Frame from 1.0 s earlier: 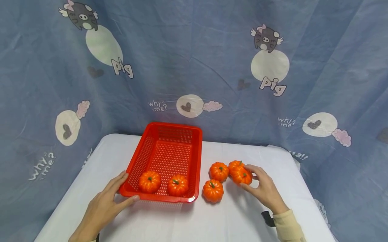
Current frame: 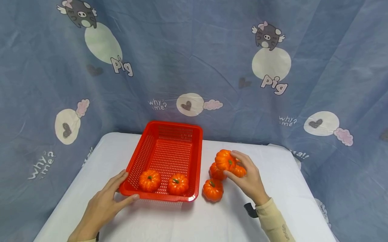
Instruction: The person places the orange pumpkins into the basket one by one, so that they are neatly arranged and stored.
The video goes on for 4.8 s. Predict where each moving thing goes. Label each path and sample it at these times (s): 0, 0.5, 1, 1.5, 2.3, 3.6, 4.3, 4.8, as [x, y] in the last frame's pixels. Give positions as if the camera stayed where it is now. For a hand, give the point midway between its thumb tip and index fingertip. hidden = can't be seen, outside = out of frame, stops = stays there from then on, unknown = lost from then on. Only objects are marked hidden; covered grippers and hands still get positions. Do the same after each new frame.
small orange pumpkin: [226, 161] [210, 162] [194, 161] [178, 154] [155, 155] [149, 157] [151, 160] [153, 161]
right hand: [222, 162] [206, 164] [189, 162] [173, 155] [150, 155] [142, 157] [145, 159] [147, 160]

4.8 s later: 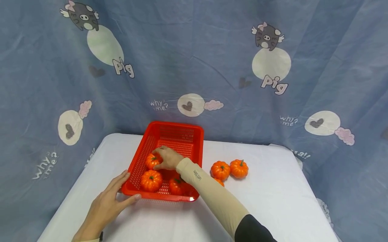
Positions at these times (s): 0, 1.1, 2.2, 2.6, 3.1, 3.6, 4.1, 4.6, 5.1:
right hand: [148, 160] [148, 160] [152, 155] [162, 151] [176, 149] [191, 149] [207, 151] [219, 154] [229, 161]

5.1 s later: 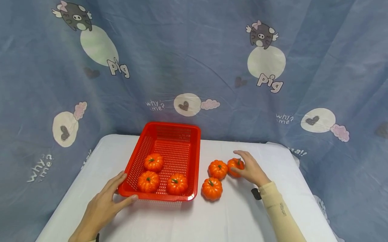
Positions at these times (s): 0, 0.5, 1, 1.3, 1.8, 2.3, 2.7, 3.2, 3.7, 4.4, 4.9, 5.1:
small orange pumpkin: [236, 167] [236, 167] [235, 168] [235, 167] [238, 162] [235, 158] [230, 155] [220, 152] [209, 150] [192, 148] [184, 149] [182, 152]
right hand: [226, 160] [230, 164] [230, 164] [231, 163] [234, 159] [230, 156] [225, 154] [216, 152] [204, 150] [188, 148] [178, 149] [175, 151]

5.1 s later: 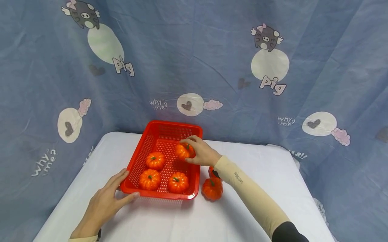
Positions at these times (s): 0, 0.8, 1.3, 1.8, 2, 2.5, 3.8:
small orange pumpkin: [185, 151] [182, 162] stops
right hand: [177, 150] [174, 162] [173, 163] [173, 163] [172, 161] [179, 154] [213, 167]

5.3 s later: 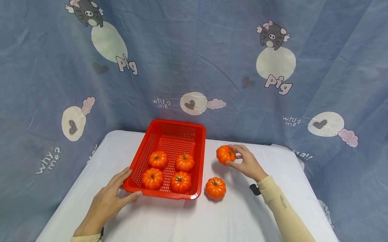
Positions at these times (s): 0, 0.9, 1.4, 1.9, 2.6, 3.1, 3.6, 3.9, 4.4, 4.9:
small orange pumpkin: [226, 155] [196, 144] [181, 137] [168, 142] [160, 140] [160, 140] [160, 141] stops
right hand: [220, 154] [191, 144] [175, 138] [161, 141] [154, 139] [154, 138] [155, 140] stops

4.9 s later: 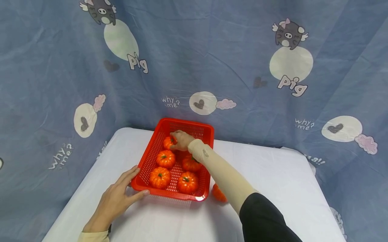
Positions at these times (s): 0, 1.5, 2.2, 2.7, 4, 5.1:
small orange pumpkin: [219, 193] [219, 193] [219, 193] [219, 193] [224, 191] [234, 173]
right hand: [164, 140] [189, 140] [208, 151] [218, 169] [216, 189] [227, 172]

